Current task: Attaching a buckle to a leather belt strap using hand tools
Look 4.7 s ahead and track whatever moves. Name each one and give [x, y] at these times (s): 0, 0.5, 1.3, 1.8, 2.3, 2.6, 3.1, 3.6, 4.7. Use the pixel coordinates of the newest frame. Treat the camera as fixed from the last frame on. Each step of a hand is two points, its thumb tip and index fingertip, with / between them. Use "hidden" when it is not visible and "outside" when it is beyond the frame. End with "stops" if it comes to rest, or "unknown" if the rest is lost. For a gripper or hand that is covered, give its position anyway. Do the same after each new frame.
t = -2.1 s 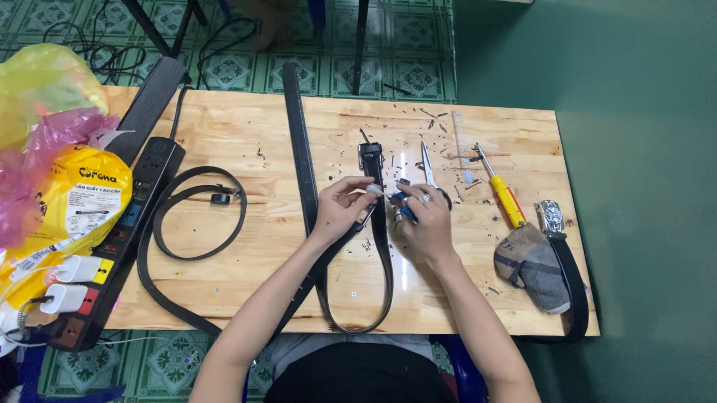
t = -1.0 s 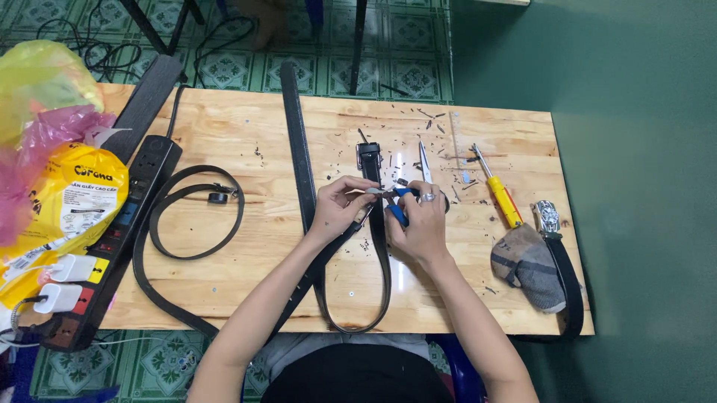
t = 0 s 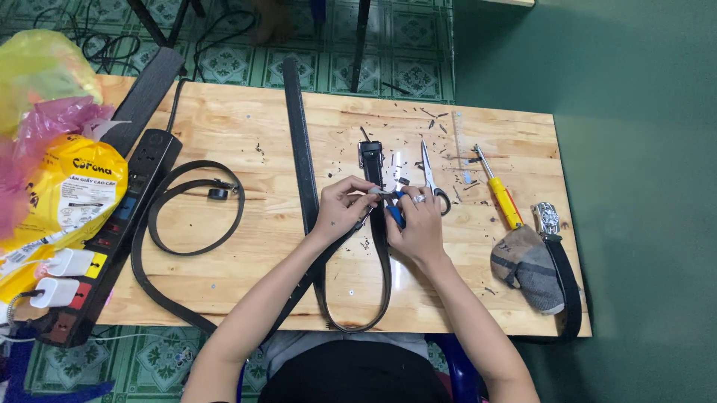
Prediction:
left hand: [375, 195]/[375, 186] [376, 195]/[376, 182] [376, 198]/[375, 190] [368, 190]/[373, 181] [357, 180]/[362, 173] [359, 181]/[359, 175] [357, 187]/[362, 182] [357, 182]/[356, 184] [357, 178]/[359, 177]

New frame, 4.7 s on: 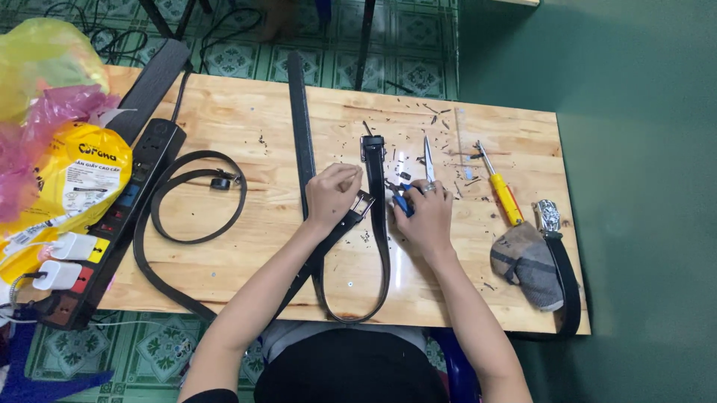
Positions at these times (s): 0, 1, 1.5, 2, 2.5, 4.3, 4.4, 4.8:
blue-handled pliers: [400, 196] [398, 196] [396, 200] [399, 202] [401, 199] [419, 194] [421, 192] [413, 194]
left hand: [359, 171]/[361, 170] [377, 186]/[378, 177] [376, 186]/[379, 178] [377, 188]/[379, 181] [365, 181]/[367, 178] outside outside outside
right hand: [397, 204]/[405, 201] [389, 200]/[399, 200] [389, 203]/[399, 202] [390, 205]/[401, 206] [391, 200]/[402, 204] [409, 192]/[418, 204] [414, 189]/[421, 200] [404, 192]/[412, 203]

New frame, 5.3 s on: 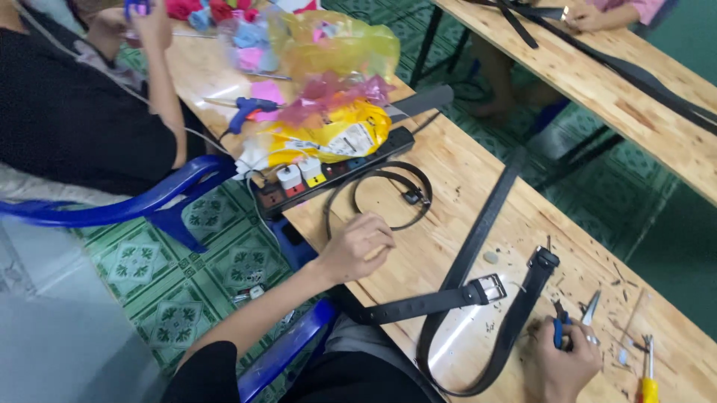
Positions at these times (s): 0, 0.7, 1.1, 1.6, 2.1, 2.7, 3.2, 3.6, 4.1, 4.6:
blue-handled pliers: [560, 326] [558, 321] [556, 321] [563, 323] [561, 323] [568, 330] [583, 334] [584, 331] [560, 322] [567, 325]
small thin metal pin: [519, 287] [519, 287] [519, 287] [519, 287] [519, 287] hidden hidden hidden [531, 290] [549, 288]
left hand: [392, 244]/[393, 245] [401, 278]/[401, 282] [393, 276]/[395, 276] [201, 216]/[201, 206] [147, 206]/[126, 195] [323, 268]/[308, 278] [514, 297]/[513, 290] [510, 262]/[515, 258] [528, 283]/[526, 284] [540, 287]/[550, 283]
right hand: [552, 321]/[556, 333] [548, 319]/[553, 335] [548, 319]/[552, 332] [555, 318]/[557, 331] [554, 317]/[559, 334] [560, 323]/[563, 340] [573, 331]/[584, 345] [575, 327]/[587, 338] [552, 324]/[562, 330] [556, 316]/[564, 328]

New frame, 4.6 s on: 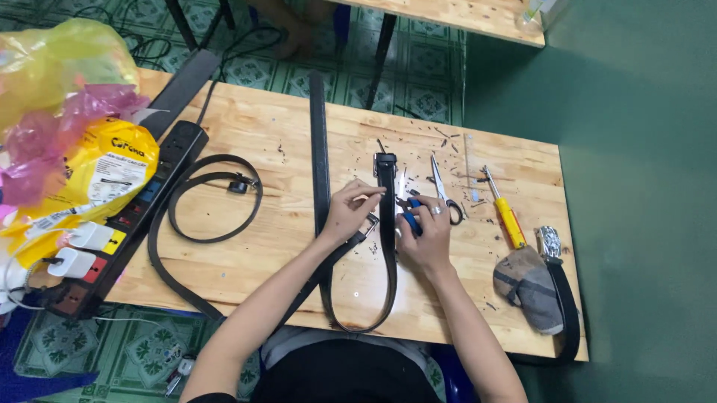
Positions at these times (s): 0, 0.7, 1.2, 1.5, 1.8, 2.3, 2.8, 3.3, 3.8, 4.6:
right hand: [399, 212]/[410, 218] [395, 214]/[407, 219] [393, 216]/[406, 222] [394, 217]/[406, 223] [393, 218]/[407, 224] [394, 218]/[408, 227] [394, 219]/[410, 229] stops

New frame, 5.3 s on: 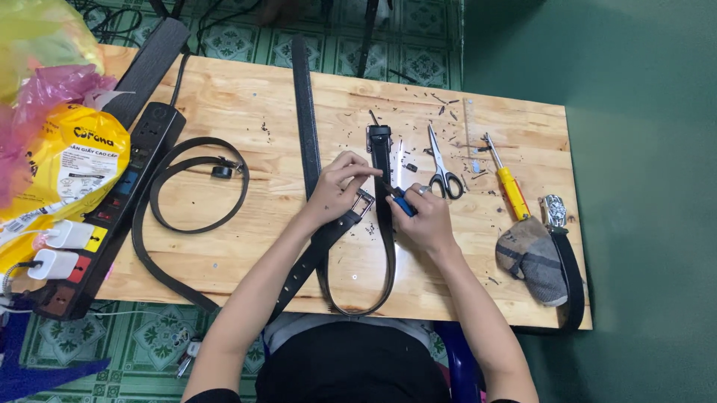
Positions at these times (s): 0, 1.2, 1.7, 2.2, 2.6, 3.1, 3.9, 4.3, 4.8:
left hand: [367, 172]/[380, 174] [382, 184]/[382, 172] [382, 184]/[383, 173] [384, 187]/[385, 177] [383, 188]/[381, 179] [383, 187]/[363, 180] [379, 186]/[362, 168] [383, 187]/[366, 171] [384, 188]/[368, 173]

